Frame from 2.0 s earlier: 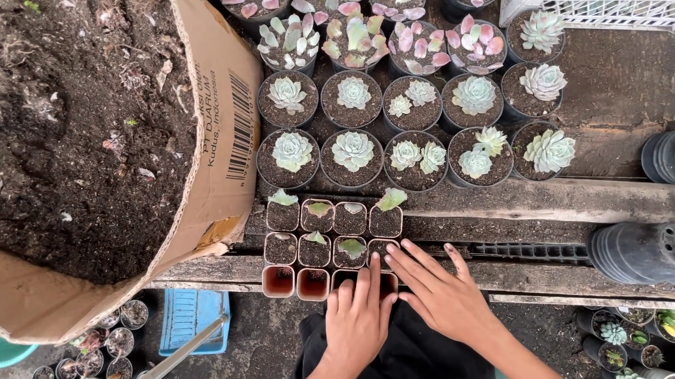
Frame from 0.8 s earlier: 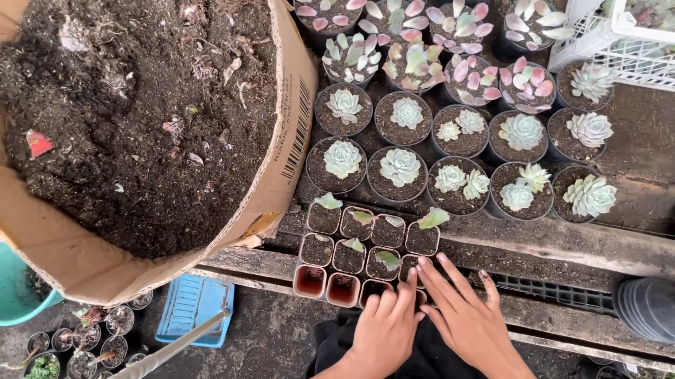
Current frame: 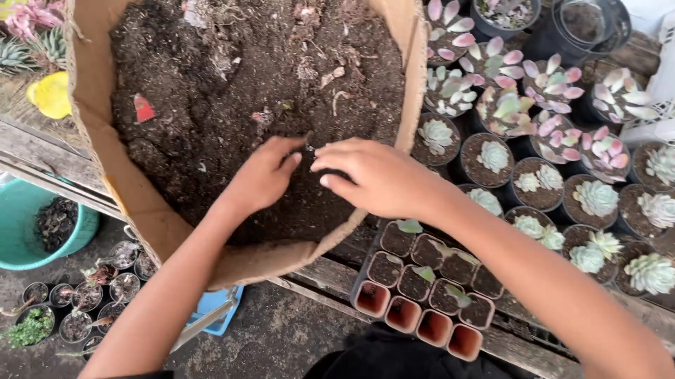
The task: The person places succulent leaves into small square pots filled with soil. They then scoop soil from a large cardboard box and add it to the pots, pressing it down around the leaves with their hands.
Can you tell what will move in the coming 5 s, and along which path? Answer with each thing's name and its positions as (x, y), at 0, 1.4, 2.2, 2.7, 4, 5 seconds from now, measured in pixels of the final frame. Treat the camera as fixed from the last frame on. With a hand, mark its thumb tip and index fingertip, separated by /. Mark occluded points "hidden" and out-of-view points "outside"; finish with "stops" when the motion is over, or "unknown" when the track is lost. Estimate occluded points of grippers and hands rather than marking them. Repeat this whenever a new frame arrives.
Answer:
left hand: (301, 159)/(306, 146) (275, 198)/(277, 171) (284, 175)/(292, 162) (364, 236)/(367, 209) (485, 362)/(483, 340) (473, 356)/(473, 326)
right hand: (327, 184)/(313, 169) (330, 227)/(330, 192) (309, 183)/(294, 180) (483, 302)/(457, 292) (493, 342)/(489, 310) (468, 355)/(473, 313)

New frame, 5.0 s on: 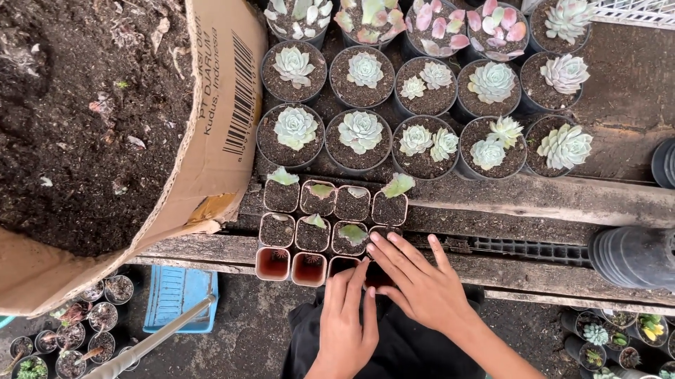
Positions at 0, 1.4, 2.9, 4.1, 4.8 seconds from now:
left hand: (370, 291)/(366, 260) (377, 289)/(369, 254) (635, 299)/(618, 270) outside outside
right hand: (376, 289)/(370, 246) (392, 280)/(386, 240) (482, 300)/(510, 274) outside outside

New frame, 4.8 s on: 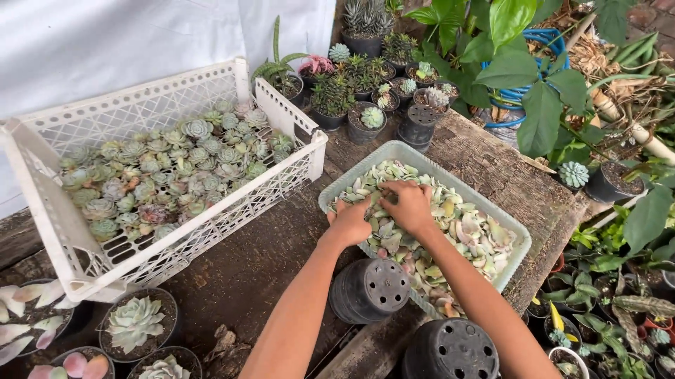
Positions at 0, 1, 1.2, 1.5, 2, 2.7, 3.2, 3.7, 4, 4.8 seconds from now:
left hand: (362, 225)/(369, 200) outside unknown
right hand: (383, 202)/(379, 190) outside unknown

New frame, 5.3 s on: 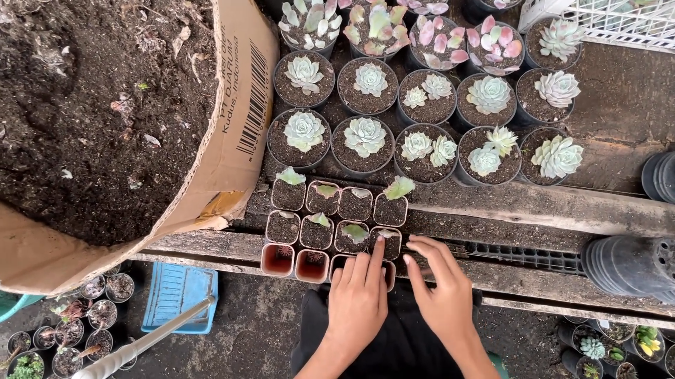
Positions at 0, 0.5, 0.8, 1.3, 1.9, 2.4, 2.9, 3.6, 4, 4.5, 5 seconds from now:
left hand: (383, 272)/(380, 239) (378, 271)/(377, 239) (378, 274)/(375, 242) (384, 282)/(374, 250) (488, 320)/(505, 279) (276, 252)/(323, 222) (144, 165)/(138, 139) (84, 126)/(67, 82) (54, 110)/(48, 87) outside outside
right hand: (407, 260)/(406, 246) (385, 288)/(386, 253) (387, 290)/(387, 254) (391, 292)/(392, 255) (611, 325)/(622, 272) (452, 212)/(470, 181) (145, 186)/(136, 161) (120, 181)/(108, 142) (80, 208)/(57, 155) (83, 176)/(83, 163) (57, 190)/(60, 176)

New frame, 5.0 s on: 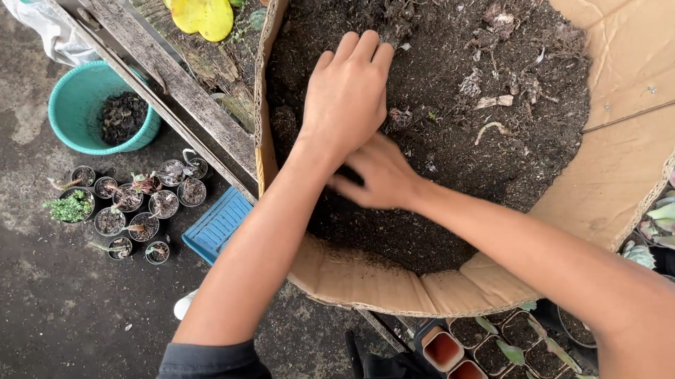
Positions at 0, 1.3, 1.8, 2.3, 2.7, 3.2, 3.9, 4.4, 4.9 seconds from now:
handful of dark soil: hidden hidden hidden hidden hidden (373, 183) (475, 218) (545, 292) outside
left hand: (368, 75)/(377, 71) (369, 73)/(374, 72) (369, 70)/(375, 71) (368, 68)/(374, 68) (368, 67)/(373, 65) (377, 81)/(379, 79) (435, 199)/(473, 207) (498, 318)/(514, 266) outside/(488, 356)
right hand: (329, 180)/(326, 160) (377, 182)/(352, 179) (312, 182)/(302, 137) (336, 230)/(318, 167) (322, 230)/(315, 194) (358, 199)/(369, 198) (499, 162)/(468, 159) (561, 255)/(505, 264) (506, 352)/(491, 371)

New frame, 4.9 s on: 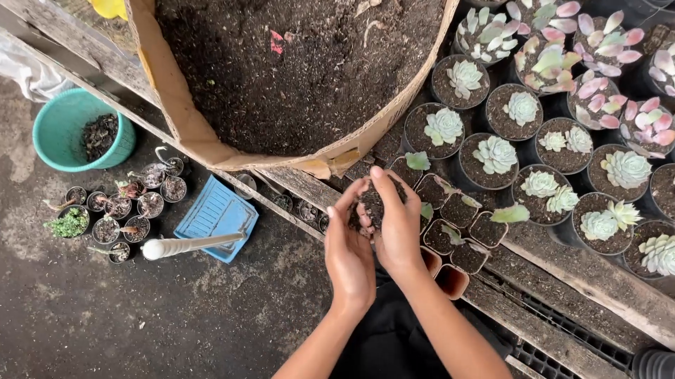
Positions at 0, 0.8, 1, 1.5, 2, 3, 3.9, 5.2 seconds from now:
handful of dark soil: (374, 202) (377, 220) (376, 226) (377, 226) (375, 225) (362, 213) stops
left hand: (326, 207)/(359, 177) (339, 212)/(368, 194) (340, 212)/(369, 195) (340, 212)/(366, 192) (337, 217)/(363, 183) (319, 228)/(343, 203) (335, 231)/(355, 211) (345, 235)/(348, 210)
right hand: (370, 168)/(366, 191) (396, 194)/(383, 212) (397, 198)/(384, 217) (400, 203)/(382, 215) (404, 212)/(372, 203) (352, 285)/(360, 235) (348, 261)/(358, 220) (366, 254)/(362, 223)

